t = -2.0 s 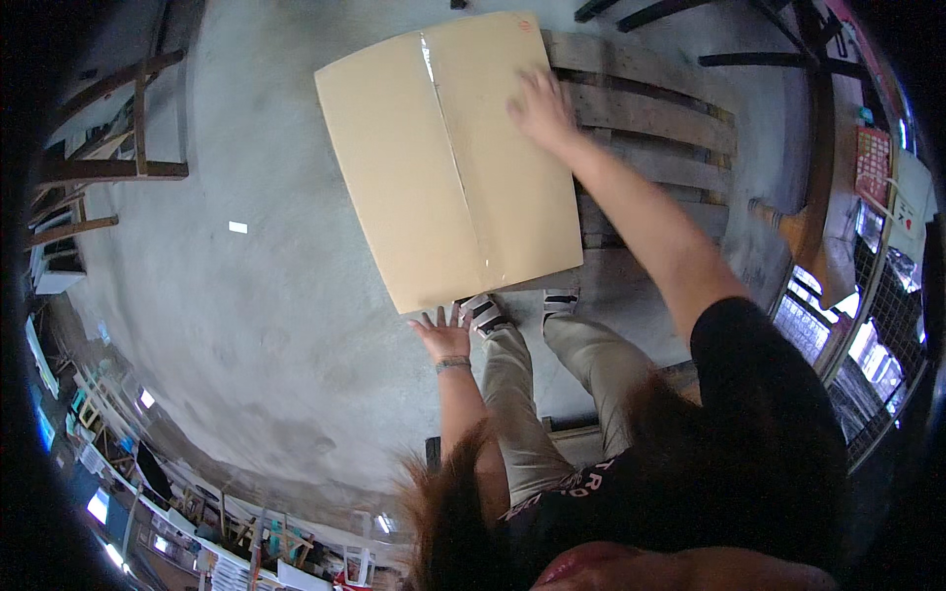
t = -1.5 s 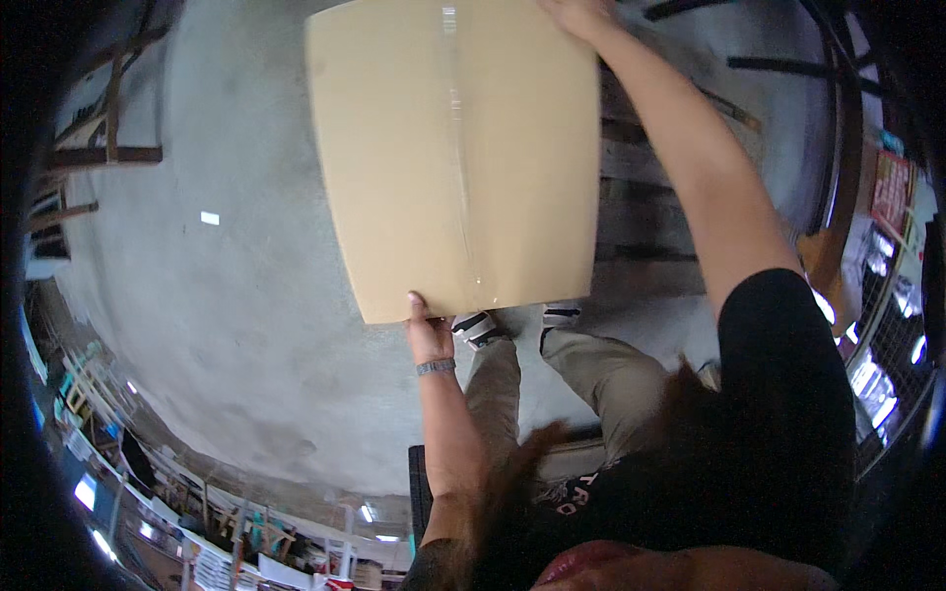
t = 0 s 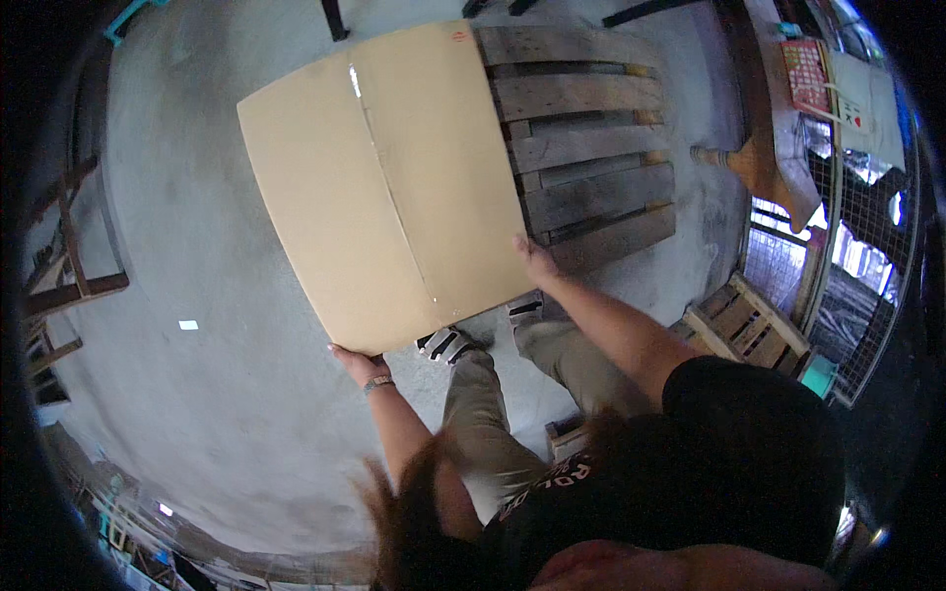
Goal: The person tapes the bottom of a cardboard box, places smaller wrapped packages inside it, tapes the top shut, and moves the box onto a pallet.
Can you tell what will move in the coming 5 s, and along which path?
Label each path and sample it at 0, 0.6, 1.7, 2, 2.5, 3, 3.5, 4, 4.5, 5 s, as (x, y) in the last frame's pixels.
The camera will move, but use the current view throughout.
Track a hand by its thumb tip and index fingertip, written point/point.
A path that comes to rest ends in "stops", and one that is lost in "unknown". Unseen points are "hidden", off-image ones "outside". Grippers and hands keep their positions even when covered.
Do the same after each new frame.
sealed cardboard box: (387, 180) (371, 200) (384, 189) (372, 190) (388, 170) (440, 150) (449, 144) (428, 149) (399, 147) (385, 155)
left hand: (332, 343)/(344, 325) (415, 334)/(435, 324) (357, 337)/(344, 344) (333, 315)/(324, 323) (420, 314)/(415, 321) (300, 138)/(274, 148) (317, 238)/(299, 240) (312, 92)/(271, 82) (275, 100)/(244, 96) (257, 124)/(219, 121)
right hand: (511, 235)/(515, 224) (441, 78)/(449, 55) (490, 128)/(505, 109) (525, 259)/(505, 270) (568, 202)/(564, 201) (569, 235)/(536, 241) (592, 191)/(568, 195) (595, 187)/(582, 185) (579, 156)/(572, 160) (560, 174)/(561, 174)

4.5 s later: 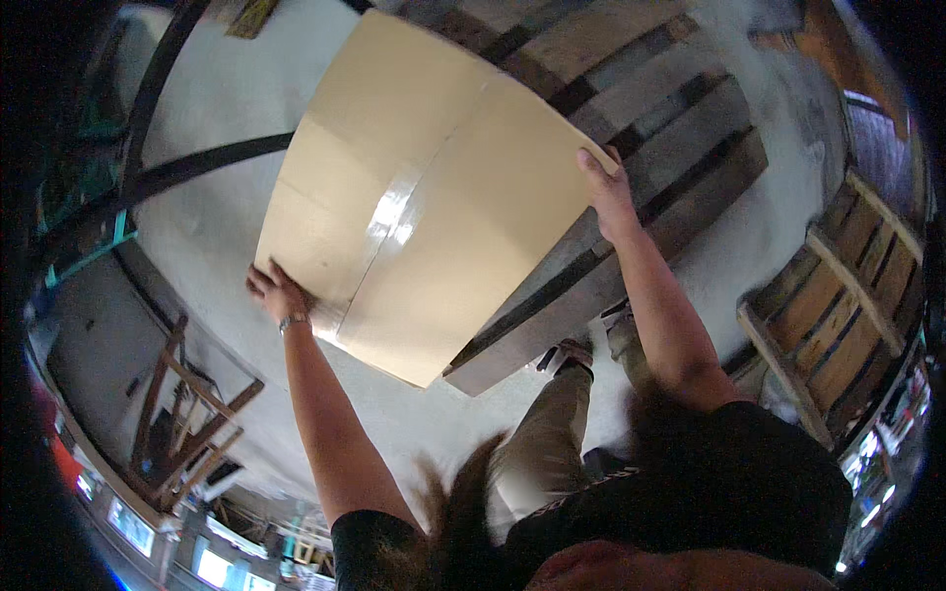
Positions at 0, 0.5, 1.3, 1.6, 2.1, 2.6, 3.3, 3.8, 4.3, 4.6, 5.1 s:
sealed cardboard box: (414, 199) (408, 212) (410, 203) (411, 201) (402, 182) (404, 207) (394, 220) (418, 248) (418, 248) (418, 248) (415, 238)
left hand: (269, 263)/(247, 268) (272, 284)/(244, 296) (399, 355)/(407, 336) (433, 384)/(442, 365) (456, 402)/(466, 376) (400, 344)/(397, 353) (524, 338)/(504, 327) (492, 321)/(474, 318) (486, 319)/(469, 322) (488, 332)/(481, 329) (372, 376)/(367, 350)
right hand: (581, 153)/(582, 149) (571, 184)/(577, 174) (578, 175)/(583, 167) (574, 171)/(578, 163) (579, 172)/(600, 161) (567, 195)/(589, 172) (548, 188)/(594, 162) (612, 228)/(619, 205) (609, 245)/(618, 219) (618, 245)/(630, 223) (584, 185)/(572, 162)

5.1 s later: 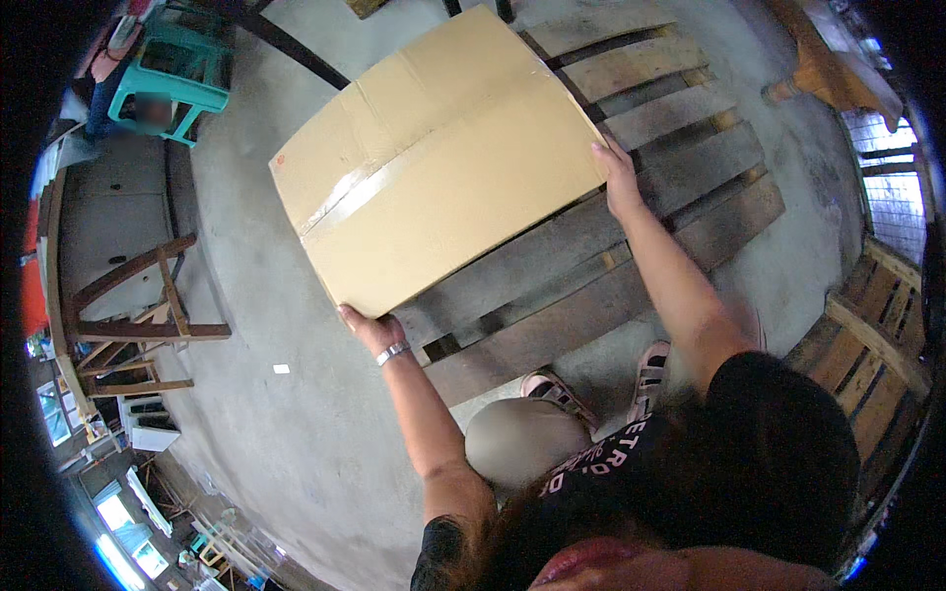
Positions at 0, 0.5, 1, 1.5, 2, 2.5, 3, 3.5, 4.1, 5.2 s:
sealed cardboard box: (436, 155) (433, 146) (431, 163) (410, 146) (386, 83) stops
left hand: (338, 309)/(347, 291) (315, 297)/(322, 279) (313, 289)/(321, 274) (319, 301)/(327, 319) (508, 545)/(502, 546) (544, 429)/(539, 406) unknown
right hand: (595, 145)/(589, 135) (571, 139)/(566, 129) (538, 130)/(557, 103) (529, 137)/(551, 119) (746, 426)/(750, 416) (859, 361)/(849, 361) (892, 317)/(886, 297) unknown

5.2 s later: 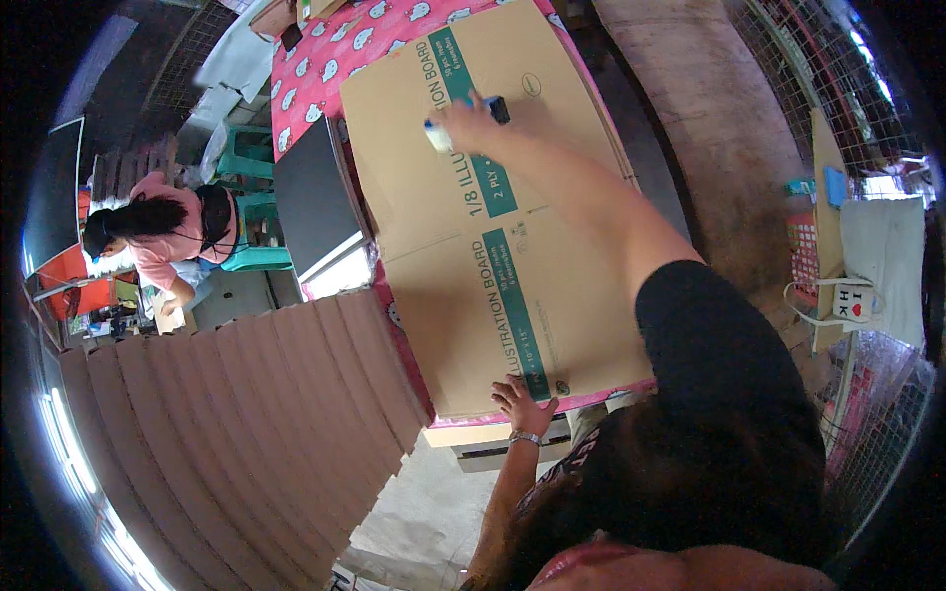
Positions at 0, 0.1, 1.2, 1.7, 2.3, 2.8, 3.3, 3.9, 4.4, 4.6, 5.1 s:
cardboard box with green print: (495, 222) (495, 222) (503, 215) (480, 278) (513, 375) (476, 316) (501, 270) (549, 296) (520, 316) (522, 313) (491, 243)
blue tape dispenser: (466, 123) (465, 144) (785, 341) (803, 253) hidden hidden (814, 109) (809, 226) (812, 284) (811, 278) (880, 267)
right hand: (454, 144)/(438, 121) (472, 173)/(459, 158) (784, 349)/(779, 337) (806, 275)/(791, 249) outside unknown

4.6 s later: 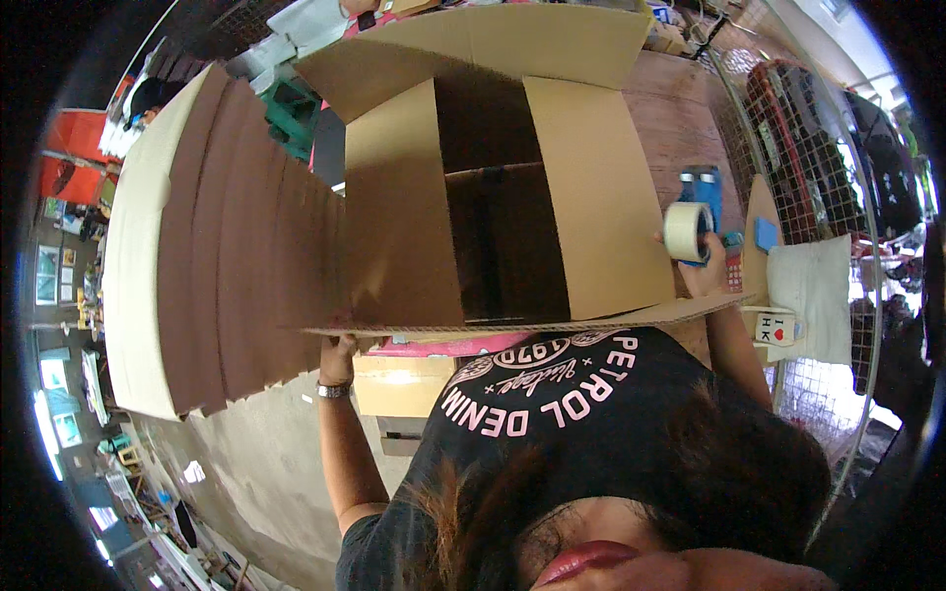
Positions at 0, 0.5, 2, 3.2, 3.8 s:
cardboard box with green print: (495, 199) (478, 189) (506, 220) (494, 228) (494, 228)
blue tape dispenser: (693, 219) (749, 206) (509, 105) (516, 200) (367, 225)
left hand: (347, 338)/(352, 314) (347, 289)/(325, 297) (497, 279)/(468, 225) (460, 193)/(475, 196) (317, 227)/(314, 232)
right hand: (705, 233)/(686, 217) (749, 222)/(732, 196) (520, 113)/(526, 118) (547, 218)/(513, 177) (377, 242)/(355, 214)

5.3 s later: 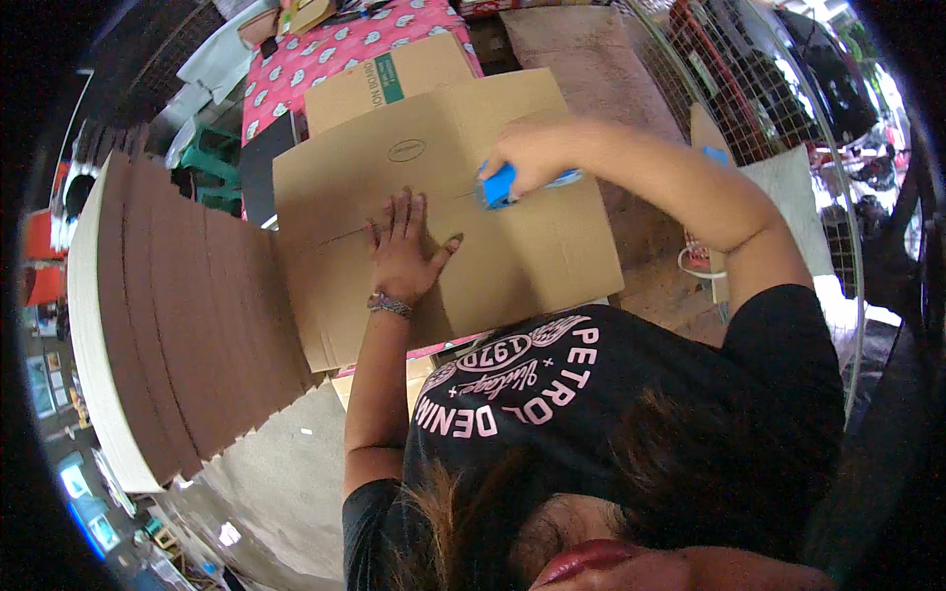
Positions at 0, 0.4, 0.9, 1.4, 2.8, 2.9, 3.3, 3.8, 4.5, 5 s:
cardboard box with green print: (443, 214) (455, 213) (447, 209) (434, 228) (397, 203) (399, 212) stops
blue tape dispenser: (517, 182) (650, 169) (591, 184) (504, 76) hidden hidden hidden hidden hidden hidden
bundle of paper-wrapped packages: (102, 377) (102, 377) (102, 377) (102, 377) (102, 377) (102, 377) (114, 364) (132, 386) (337, 350) (386, 219)
left hand: (450, 245)/(416, 199) (454, 250)/(417, 202) (517, 243)/(481, 187) (309, 261)/(270, 265) (286, 298)/(279, 289) (278, 307)/(251, 296) (135, 484)/(132, 450) (133, 491)/(132, 466) (280, 481)/(213, 358) (326, 278)/(323, 257)
right hand: (522, 197)/(489, 177) (671, 189)/(640, 164) (592, 194)/(586, 180) (515, 85)/(504, 82) (547, 161)/(559, 147) (545, 135)/(563, 89) (109, 165)/(133, 112) (104, 291)/(128, 261) (482, 90)/(449, 114) (447, 164)/(441, 181)

